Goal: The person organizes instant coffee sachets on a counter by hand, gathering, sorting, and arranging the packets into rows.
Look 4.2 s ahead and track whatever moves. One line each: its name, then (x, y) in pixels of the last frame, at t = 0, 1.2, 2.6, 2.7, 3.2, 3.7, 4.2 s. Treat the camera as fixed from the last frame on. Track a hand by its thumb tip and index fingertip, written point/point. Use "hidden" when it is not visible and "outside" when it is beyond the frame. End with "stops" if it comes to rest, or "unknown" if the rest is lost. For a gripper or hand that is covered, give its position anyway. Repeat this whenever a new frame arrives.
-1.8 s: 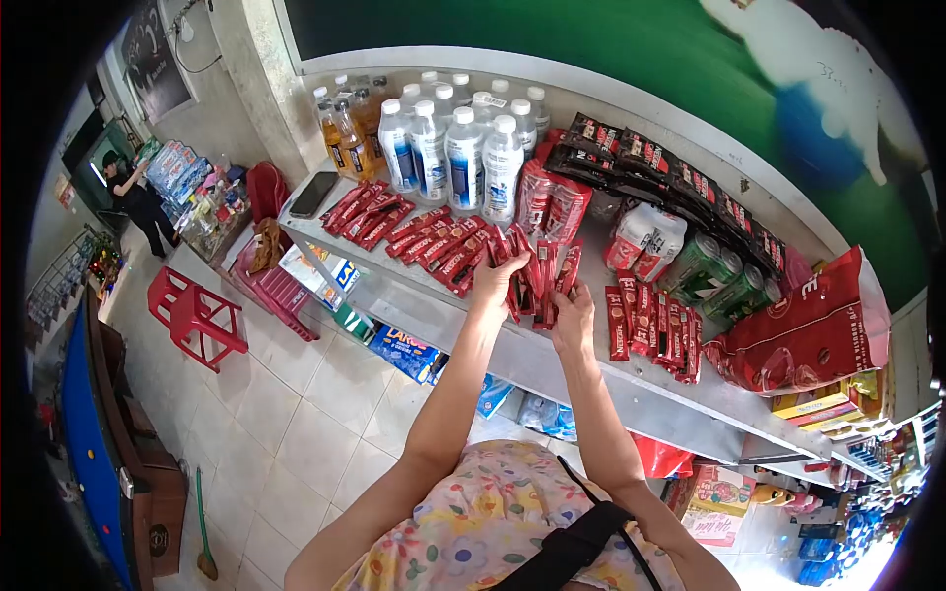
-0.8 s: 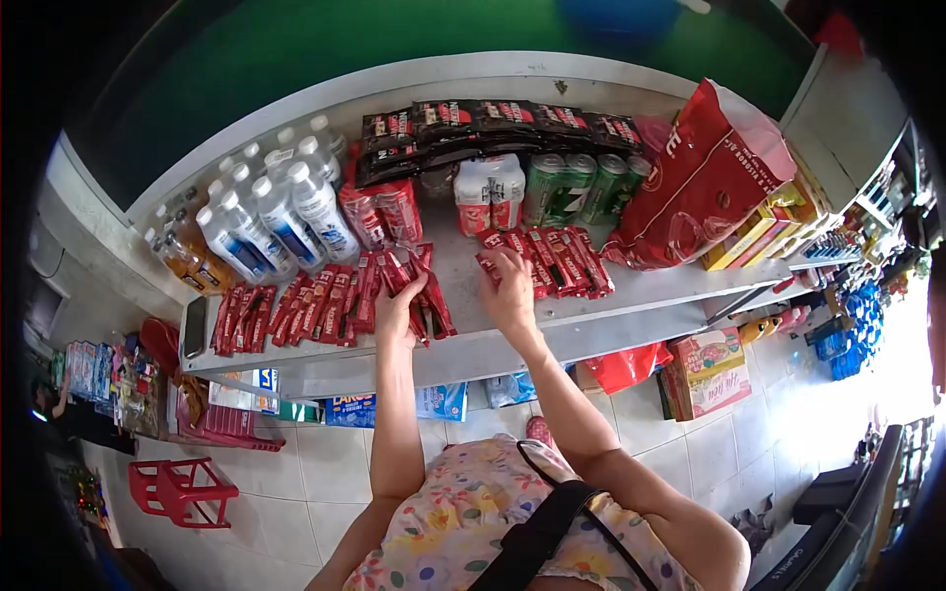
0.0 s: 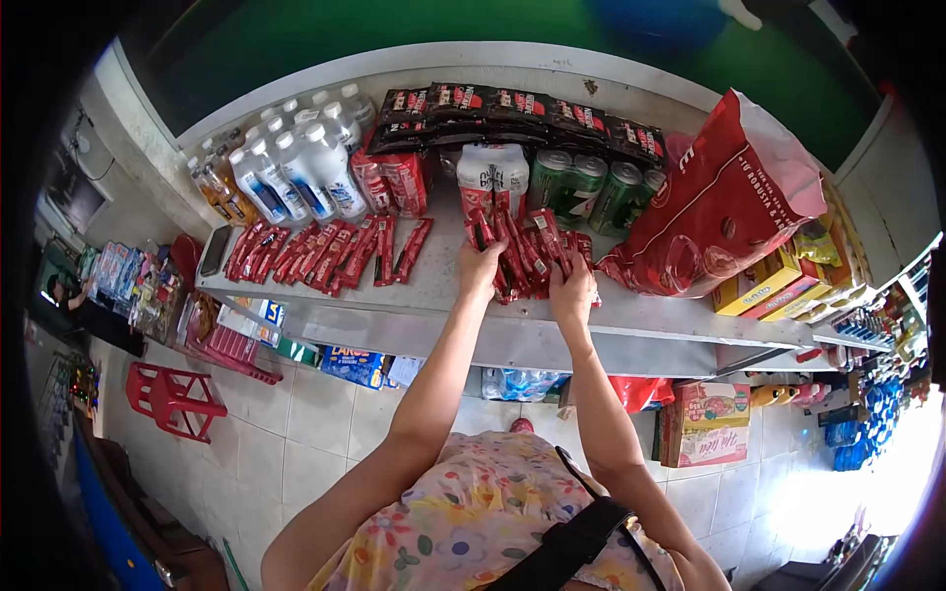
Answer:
bunch of red coffee sachets: (495, 251) (418, 279) (251, 316) (259, 317) (244, 321) (241, 319) (277, 289)
small handful of red coffee sachets: (553, 244) (483, 223) hidden hidden hidden hidden hidden
left hand: (505, 237)/(496, 229) (407, 256)/(414, 251) (238, 299)/(245, 296) (241, 297)/(246, 293) (230, 301)/(237, 297) (224, 303)/(233, 296) (262, 273)/(271, 266)
right hand: (557, 269)/(567, 254) (470, 254)/(475, 246) (236, 285)/(254, 285) (242, 310)/(256, 296) (254, 256)/(255, 261) (235, 285)/(246, 276) (269, 278)/(282, 262)

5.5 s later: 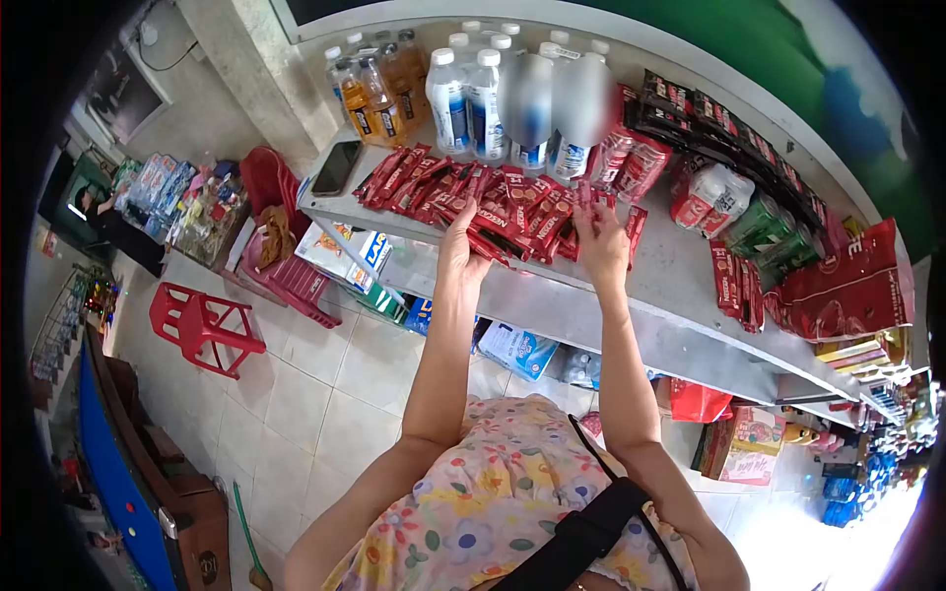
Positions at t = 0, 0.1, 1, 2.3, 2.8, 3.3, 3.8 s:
bunch of red coffee sachets: (485, 229) (491, 226) (623, 216) hidden hidden hidden hidden
bundle of red coffee sachets: (736, 285) (736, 285) (736, 285) (741, 289) (739, 287) (757, 271) (737, 299)
left hand: (471, 198)/(476, 194) (481, 201)/(483, 197) (642, 212)/(632, 198) (721, 271)/(709, 261) (756, 273)/(742, 260) (764, 289)/(754, 254) (751, 302)/(743, 286)
right hand: (577, 211)/(589, 215) (563, 216)/(572, 215) (675, 264)/(678, 265) (752, 286)/(765, 274) (748, 290)/(758, 280) (749, 295)/(761, 266) (754, 305)/(739, 293)

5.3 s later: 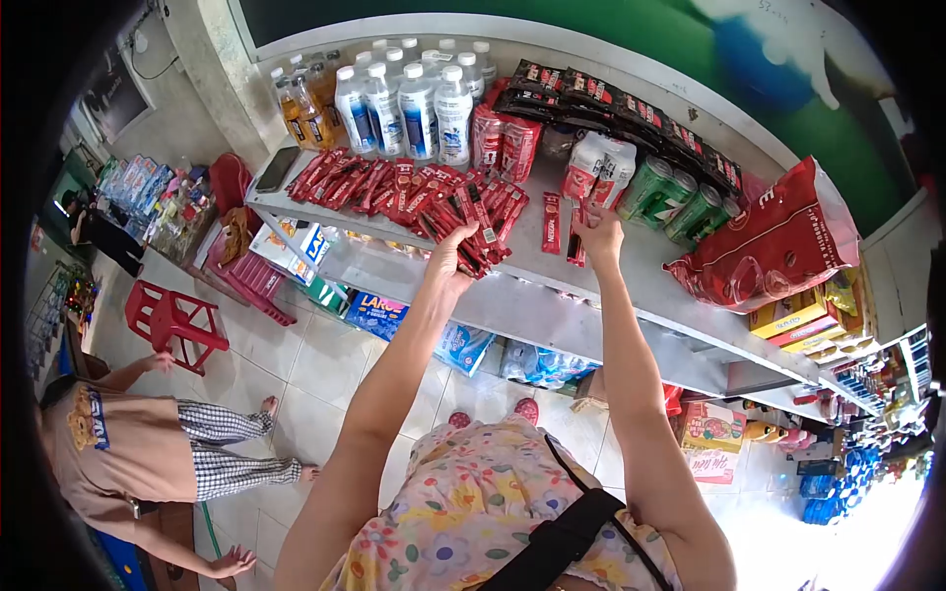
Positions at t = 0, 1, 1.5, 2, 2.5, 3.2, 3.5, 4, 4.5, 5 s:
bundle of red coffee sachets: (466, 232) (513, 221) (586, 219) (629, 242) (507, 208) hidden hidden hidden hidden hidden
red coffee sachet: hidden hidden hidden (660, 243) (637, 218) (635, 250) (632, 243) (628, 232) (627, 257) (624, 252)
left hand: (476, 221)/(476, 215) (534, 216)/(532, 217) (600, 215)/(597, 213) (647, 223)/(643, 227) (526, 203)/(525, 190) (530, 214)/(538, 196) (605, 252)/(604, 241) (584, 243)/(584, 225) (482, 217)/(472, 201) (610, 265)/(602, 241)
right hand: (575, 222)/(588, 208) (603, 245)/(614, 247) (599, 227)/(592, 233) (657, 254)/(662, 255) (637, 224)/(643, 226) (558, 219)/(566, 216) (636, 243)/(647, 245) (622, 246)/(630, 254) (538, 218)/(551, 225) (633, 272)/(644, 269)

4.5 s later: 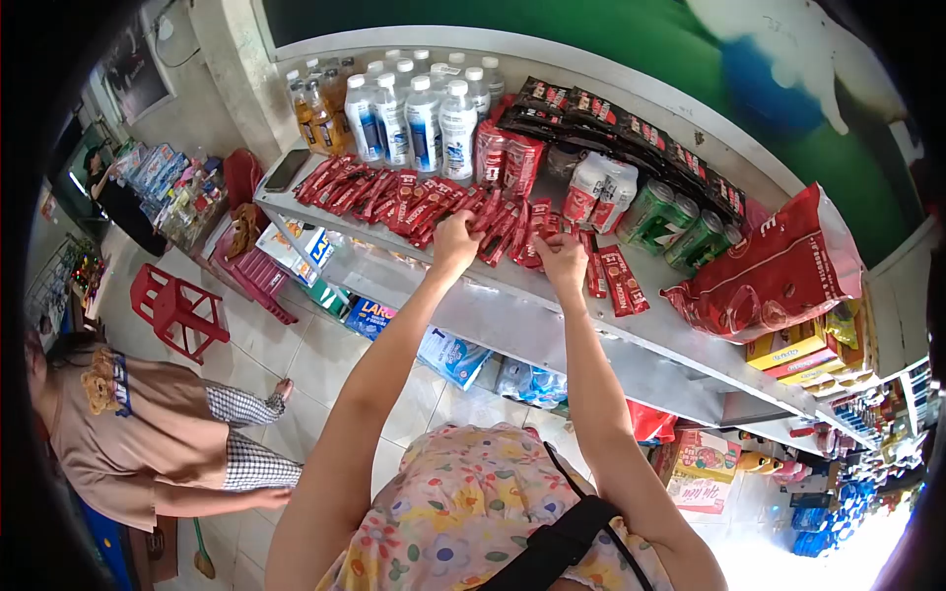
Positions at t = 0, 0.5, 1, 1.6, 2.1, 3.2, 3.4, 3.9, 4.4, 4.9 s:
red coffee sachet: (622, 281) (620, 276) (601, 256) (601, 256) (640, 278) (639, 293) stops
red coffee sachet: hidden hidden hidden hidden hidden (548, 232) (548, 232) (567, 231) (574, 247) (625, 268)
red coffee sachet: hidden hidden hidden hidden hidden (557, 243) (557, 243) (578, 255) (589, 253) hidden
left hand: (480, 233)/(471, 217) (605, 288)/(598, 264) (558, 253)/(558, 239) (497, 232)/(491, 216) (586, 272)/(575, 250) (550, 239)/(534, 227) (531, 236)/(508, 223) (566, 254)/(555, 239) (578, 270)/(568, 256) (622, 276)/(615, 259)
right hand: (535, 237)/(548, 244) (627, 296)/(639, 294) (603, 270)/(607, 276) (543, 240)/(553, 245) (635, 289)/(651, 288) (650, 276)/(652, 278) (568, 256)/(573, 258) (579, 266)/(585, 268) (587, 273)/(594, 276) (652, 293)/(659, 297)

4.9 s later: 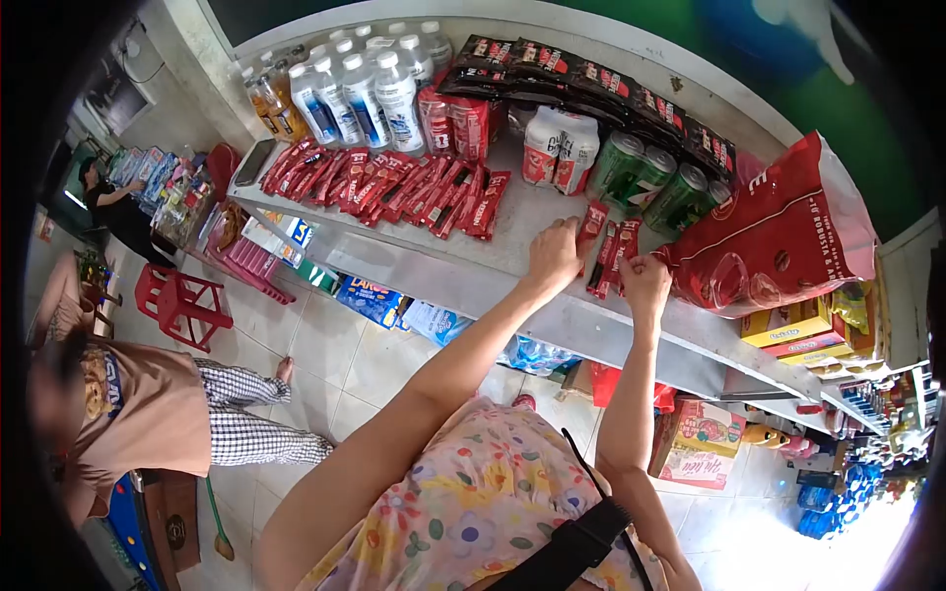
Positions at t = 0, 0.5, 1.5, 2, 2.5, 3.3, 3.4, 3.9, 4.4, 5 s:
red coffee sachet: hidden hidden hidden hidden hidden hidden hidden (449, 184) (485, 175) (531, 215)
red coffee sachet: hidden hidden hidden hidden hidden (443, 192) (443, 192) (456, 182) (491, 197) hidden
left hand: (585, 242)/(576, 223) (460, 213)/(453, 209) (526, 235)/(518, 222) (451, 226)/(440, 210) (493, 225)/(489, 216) (422, 207)/(411, 192) (419, 204)/(409, 193) (437, 208)/(433, 195) (470, 213)/(468, 202) (471, 208)/(464, 198)
right hand: (623, 260)/(631, 265) (494, 222)/(508, 225) (606, 257)/(615, 269) (492, 226)/(505, 227) (529, 238)/(539, 243) (450, 214)/(471, 219) (434, 211)/(458, 215) (448, 205)/(447, 224) (498, 219)/(495, 226) (584, 229)/(595, 239)

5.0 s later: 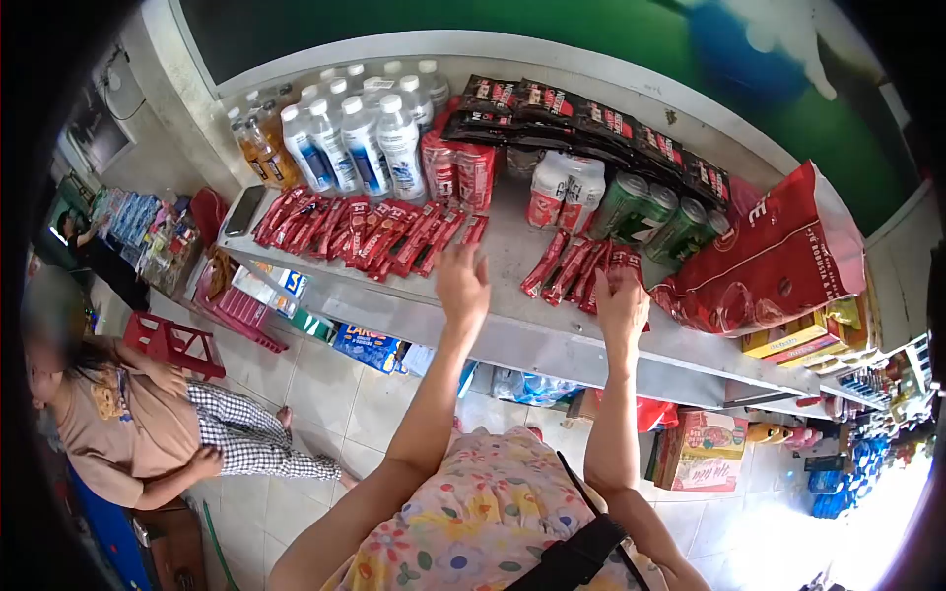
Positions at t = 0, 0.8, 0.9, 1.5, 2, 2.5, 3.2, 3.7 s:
red coffee sachet: hidden (456, 242) (469, 241) (527, 256) (527, 256) hidden hidden hidden
red coffee sachet: hidden hidden hidden hidden (412, 228) (462, 239) hidden hidden
red coffee sachet: hidden hidden hidden hidden (422, 233) (478, 253) hidden hidden
left hand: (486, 259)/(477, 249) (435, 267)/(434, 256) (446, 264)/(448, 253) (462, 243)/(454, 234) (404, 257)/(395, 244) (443, 262)/(443, 251) (381, 230)/(376, 225) (355, 245)/(347, 235)
right hand: (599, 273)/(609, 282) (463, 273)/(476, 271) (478, 275)/(489, 274) (556, 256)/(567, 263) (414, 254)/(416, 265) (480, 269)/(481, 274) (691, 275)/(684, 264) (368, 248)/(389, 253)

